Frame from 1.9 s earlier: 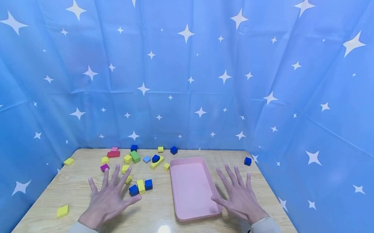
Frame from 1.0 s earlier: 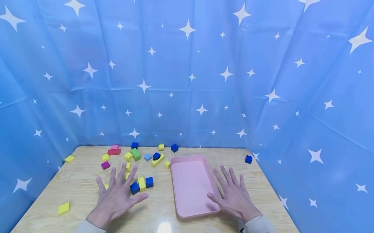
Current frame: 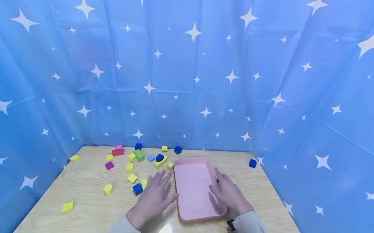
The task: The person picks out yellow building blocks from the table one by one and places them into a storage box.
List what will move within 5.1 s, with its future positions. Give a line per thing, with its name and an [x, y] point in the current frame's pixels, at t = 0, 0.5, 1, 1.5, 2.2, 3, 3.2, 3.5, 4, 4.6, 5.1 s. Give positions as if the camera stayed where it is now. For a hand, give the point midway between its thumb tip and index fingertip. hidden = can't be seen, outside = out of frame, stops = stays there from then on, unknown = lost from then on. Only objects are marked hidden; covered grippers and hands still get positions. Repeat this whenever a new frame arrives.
pink plastic tray: [198, 188] [196, 188] [195, 188] [193, 190] [193, 192] stops
yellow rectangular block: [144, 183] [144, 183] [144, 183] [144, 183] [145, 184] [145, 184] [145, 183] [146, 181] [158, 179] [175, 185] [187, 188]
left hand: [180, 183] [184, 188] [182, 188] [181, 190] [164, 179] [152, 185] [152, 183] [152, 181] [165, 180] [183, 186] [193, 191]
right hand: [218, 177] [217, 178] [216, 178] [216, 181] [215, 184] stops

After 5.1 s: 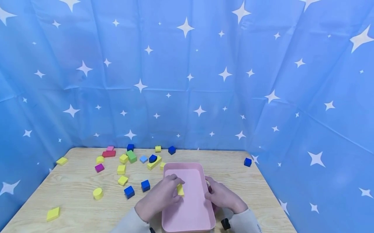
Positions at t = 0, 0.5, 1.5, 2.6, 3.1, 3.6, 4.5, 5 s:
small yellow cube: [162, 166] [162, 166] hidden [164, 169] [163, 170] [162, 167] [178, 176] [180, 181]
left hand: [187, 192] [186, 187] [173, 167] [168, 170] [167, 171] [167, 167] [185, 179] [187, 181]

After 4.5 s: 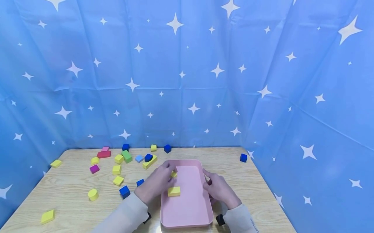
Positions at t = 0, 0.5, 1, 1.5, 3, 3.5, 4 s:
left hand: [181, 177] [182, 179] [180, 177] [172, 169] [154, 166] stops

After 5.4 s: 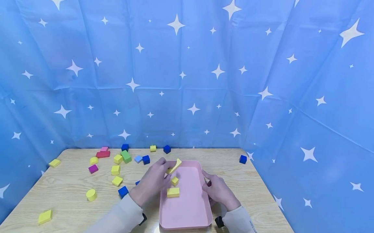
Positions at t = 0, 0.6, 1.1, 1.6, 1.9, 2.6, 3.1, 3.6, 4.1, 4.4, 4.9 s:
yellow arch block: [174, 166] [188, 184] [191, 191] [190, 197] stops
left hand: [178, 171] [189, 190] [192, 197] [191, 194] [189, 192] [171, 178] [154, 170] [139, 167] [130, 167] [126, 168] [123, 169]

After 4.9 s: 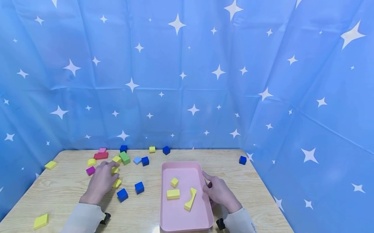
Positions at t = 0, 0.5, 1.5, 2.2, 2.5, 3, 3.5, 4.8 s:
yellow cube: [115, 171] [115, 171] [120, 168] [134, 167] [144, 167] [166, 172] [180, 189] [187, 196]
left hand: [122, 171] [121, 171] [127, 168] [143, 167] [152, 167] [175, 173] [188, 192] [187, 194]

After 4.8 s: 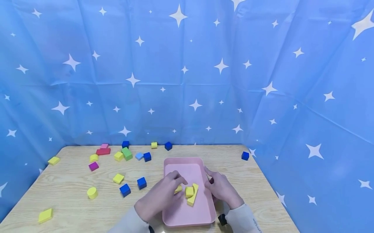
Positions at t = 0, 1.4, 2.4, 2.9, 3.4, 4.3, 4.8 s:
flat yellow block: [119, 179] hidden [120, 177] [120, 177] [122, 174] [138, 175] [146, 179]
left hand: [190, 190] [138, 171] [129, 177] [128, 178] [130, 174] [147, 175] [155, 180]

